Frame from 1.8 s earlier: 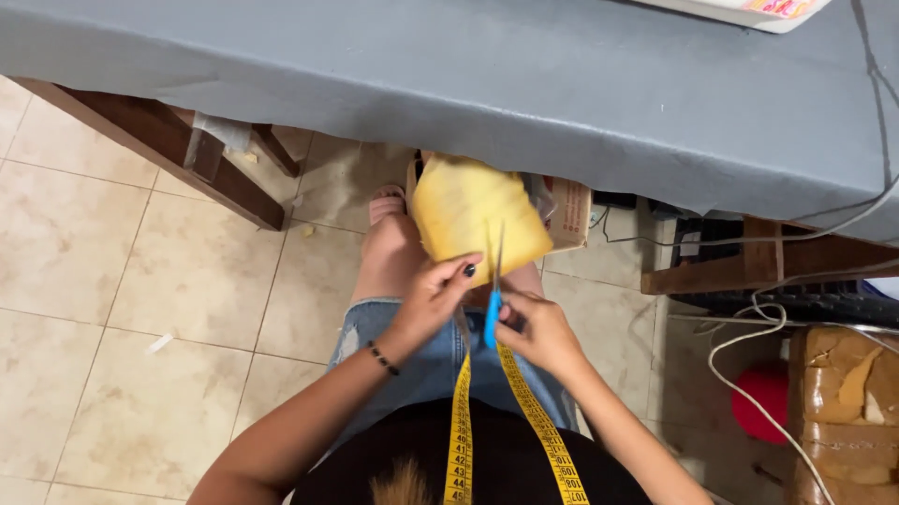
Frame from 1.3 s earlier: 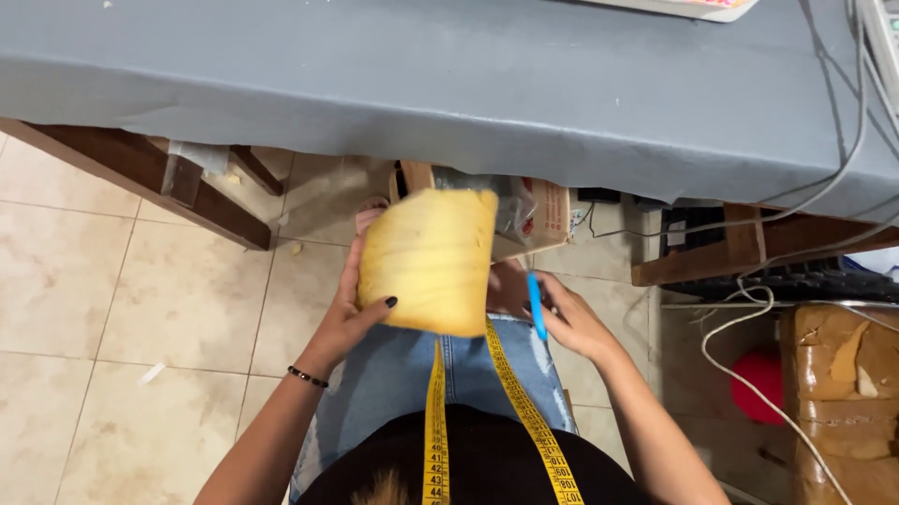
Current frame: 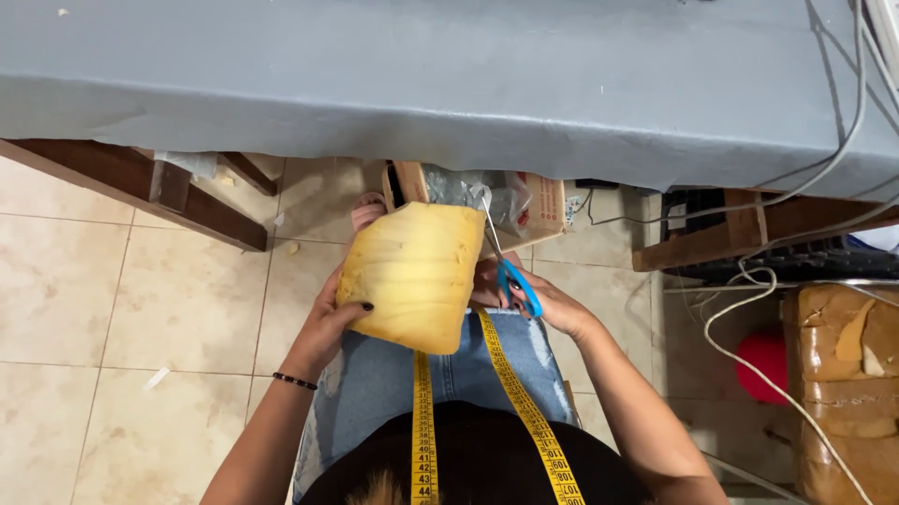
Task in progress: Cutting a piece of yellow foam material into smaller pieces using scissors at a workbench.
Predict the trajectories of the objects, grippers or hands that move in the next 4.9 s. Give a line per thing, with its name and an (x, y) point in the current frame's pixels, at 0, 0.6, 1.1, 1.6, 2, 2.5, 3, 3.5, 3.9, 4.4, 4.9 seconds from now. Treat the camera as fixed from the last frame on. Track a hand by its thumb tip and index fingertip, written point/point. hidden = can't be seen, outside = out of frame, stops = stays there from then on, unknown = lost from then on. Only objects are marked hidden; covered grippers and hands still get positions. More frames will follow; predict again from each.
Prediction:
blue-handled scissors: (504, 264) (500, 266) (501, 270) (504, 268) (513, 272) (484, 260) (491, 265) (504, 272) (504, 263) (509, 267) (503, 259)
left hand: (372, 306)/(353, 255) (377, 299)/(362, 253) (375, 301)/(355, 256) (377, 308)/(363, 257) (382, 308)/(360, 255) (388, 305)/(368, 255) (386, 303)/(367, 253) (375, 302)/(359, 256) (388, 308)/(373, 252) (466, 231)/(458, 209) (464, 238)/(465, 220)
right hand: (505, 281)/(492, 283) (503, 283)/(499, 290) (502, 287)/(501, 297) (500, 283)/(505, 297) (510, 291)/(503, 279) (494, 289)/(499, 264) (496, 289)/(493, 281) (507, 296)/(498, 286) (512, 284)/(504, 271) (519, 286)/(505, 273) (510, 292)/(509, 267)

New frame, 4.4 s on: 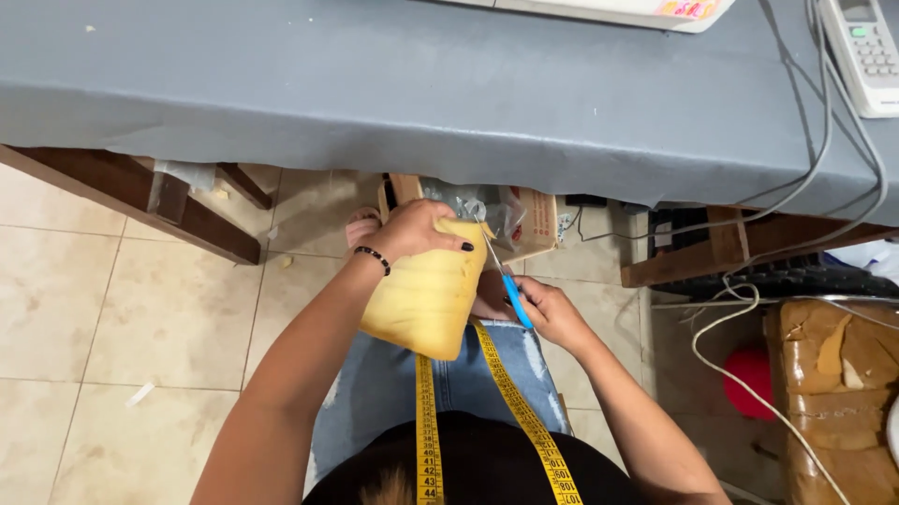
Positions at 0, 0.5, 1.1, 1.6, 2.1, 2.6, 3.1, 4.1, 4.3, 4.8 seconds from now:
yellow foam piece: (424, 290) (426, 295) (421, 290) (424, 306) (423, 300) (423, 298) (427, 246) (440, 263) (419, 297) (426, 279)
blue-handled scissors: (506, 278) (499, 270) (501, 268) (497, 281) (497, 275) (500, 263) (519, 266) (506, 250) (490, 252) (506, 286)
left hand: (463, 243)/(455, 221) (461, 250)/(462, 232) (453, 248)/(452, 230) (461, 261)/(464, 239) (459, 256)/(459, 234) (457, 252)/(459, 230) (381, 194)/(372, 205) (429, 273)/(409, 209) (462, 275)/(444, 228) (451, 238)/(453, 220)
right hand: (515, 296)/(501, 284) (507, 302)/(505, 278) (511, 291)/(501, 279) (504, 309)/(491, 294) (505, 293)/(496, 291) (507, 285)/(497, 282) (506, 287)/(511, 249) (483, 268)/(499, 247) (463, 283)/(484, 246) (512, 314)/(508, 276)

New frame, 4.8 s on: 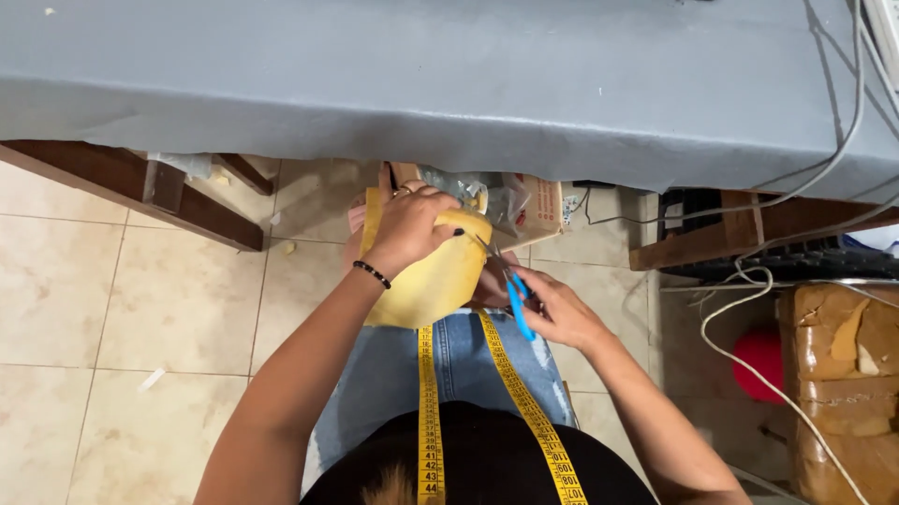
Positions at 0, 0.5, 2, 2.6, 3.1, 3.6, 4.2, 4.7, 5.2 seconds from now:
yellow foam piece: (426, 269) (423, 273) (430, 274) (433, 273) (420, 265) (419, 276) (425, 276) (418, 287) (417, 291)
blue-handled scissors: (507, 278) (490, 263) (503, 261) (503, 251) (505, 267) (484, 262) (491, 256) (501, 295) (489, 295)
left hand: (451, 227)/(453, 209) (447, 231)/(451, 216) (462, 233)/(467, 216) (468, 236)/(472, 219) (442, 210)/(438, 192) (445, 226)/(444, 211) (449, 225)/(450, 214) (441, 241)/(431, 215) (448, 252)/(442, 217)
right hand: (514, 307)/(510, 267) (492, 290)/(490, 260) (502, 287)/(492, 275) (505, 275)/(496, 272) (513, 301)/(508, 270) (486, 294)/(485, 266) (501, 280)/(491, 266) (506, 322)/(487, 309) (492, 321)/(485, 298)

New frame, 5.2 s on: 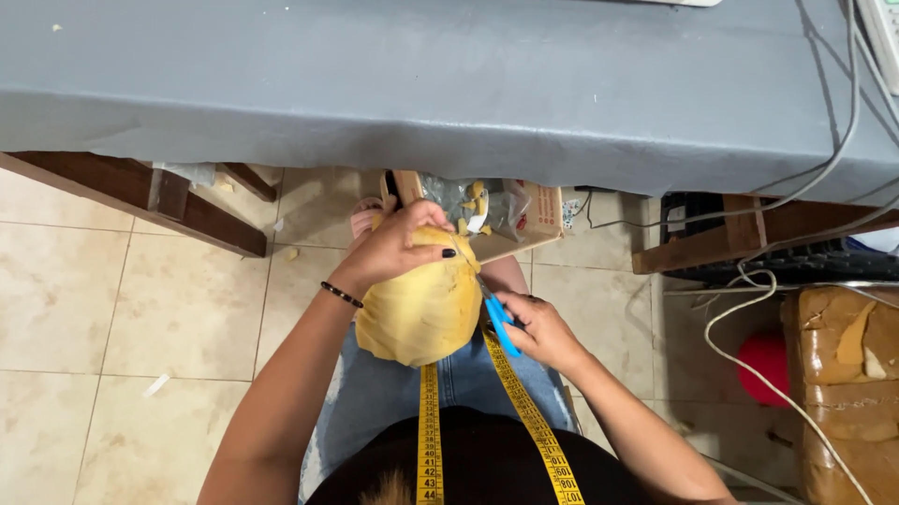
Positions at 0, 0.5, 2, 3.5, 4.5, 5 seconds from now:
yellow foam piece: (419, 297) (423, 297) (433, 253) (415, 262) stops
blue-handled scissors: (490, 300) (488, 286) (529, 266) (493, 265) (500, 279) (497, 279)
left hand: (449, 258)/(443, 223) (453, 250)/(451, 238) (437, 194)/(414, 190) (407, 287)/(398, 279) (399, 283)/(396, 272) (400, 280)/(397, 270)
right hand: (494, 327)/(486, 304) (494, 315)/(489, 302) (517, 293)/(503, 266) (496, 293)/(495, 270) (500, 301)/(480, 293) (497, 300)/(486, 297)

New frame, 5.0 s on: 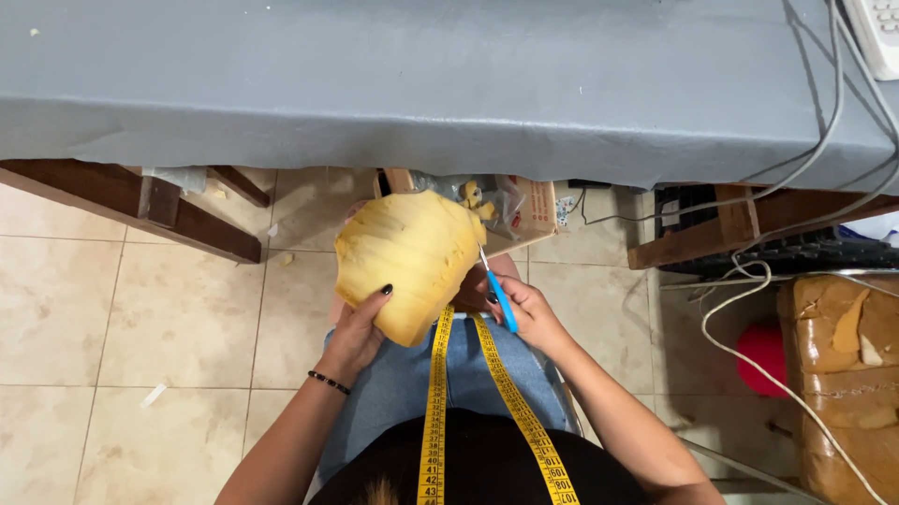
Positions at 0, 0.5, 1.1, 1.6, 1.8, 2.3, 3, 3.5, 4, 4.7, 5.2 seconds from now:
yellow foam piece: (409, 262) (413, 267) (416, 268) (410, 261) (412, 264) (417, 270) (421, 277) (417, 269) (445, 309) (482, 270) (447, 262)
blue-handled scissors: (490, 276) (494, 269) (498, 268) (503, 262) (504, 274) (499, 268) (498, 267) (504, 261) (537, 253) (525, 284) (543, 268)
left hand: (392, 280)/(390, 270) (402, 288)/(394, 275) (402, 290)/(396, 274) (396, 281)/(393, 268) (400, 281)/(394, 266) (410, 289)/(404, 271) (421, 301)/(411, 275) (402, 285)/(403, 273) (419, 326)/(426, 286) (465, 275)/(488, 246) (438, 266)/(425, 204)
right hand: (491, 297)/(480, 295) (492, 287)/(481, 282) (492, 283)/(488, 293) (496, 287)/(491, 284) (502, 301)/(497, 275) (502, 298)/(503, 272) (500, 296)/(501, 272) (508, 286)/(497, 272) (519, 278)/(511, 241) (493, 299)/(530, 258) (502, 290)/(529, 254)

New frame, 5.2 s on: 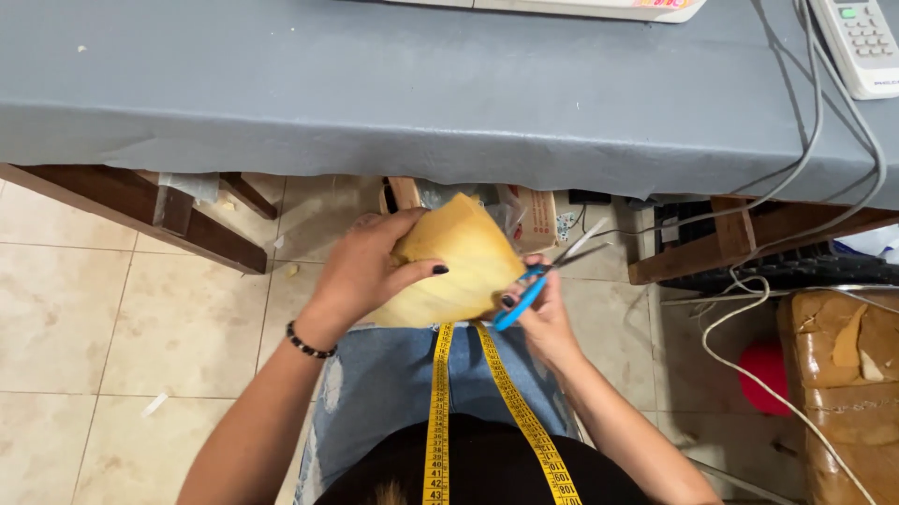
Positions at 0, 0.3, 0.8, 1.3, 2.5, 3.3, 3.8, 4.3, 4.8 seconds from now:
yellow foam piece: (449, 267) (422, 297) (420, 265) (420, 266) (418, 269) (414, 282) stops
blue-handled scissors: (542, 275) (514, 301) (496, 273) (494, 261) (502, 265) (476, 273) (475, 263) (501, 271) (471, 277)
left hand: (441, 268)/(429, 210) (429, 299)/(440, 252) (445, 243)/(450, 230) (449, 233)/(453, 228) (448, 231)/(448, 220) (446, 249)/(444, 242) (447, 243)/(447, 241) (450, 250)/(448, 230) (444, 250)/(437, 233)
right hand: (503, 296)/(529, 262) (514, 328)/(508, 282) (498, 302)/(493, 268) (496, 279)/(485, 267) (501, 282)/(495, 276) (477, 297)/(478, 271) (476, 284)/(476, 268) (500, 299)/(494, 283) (471, 296)/(461, 285)

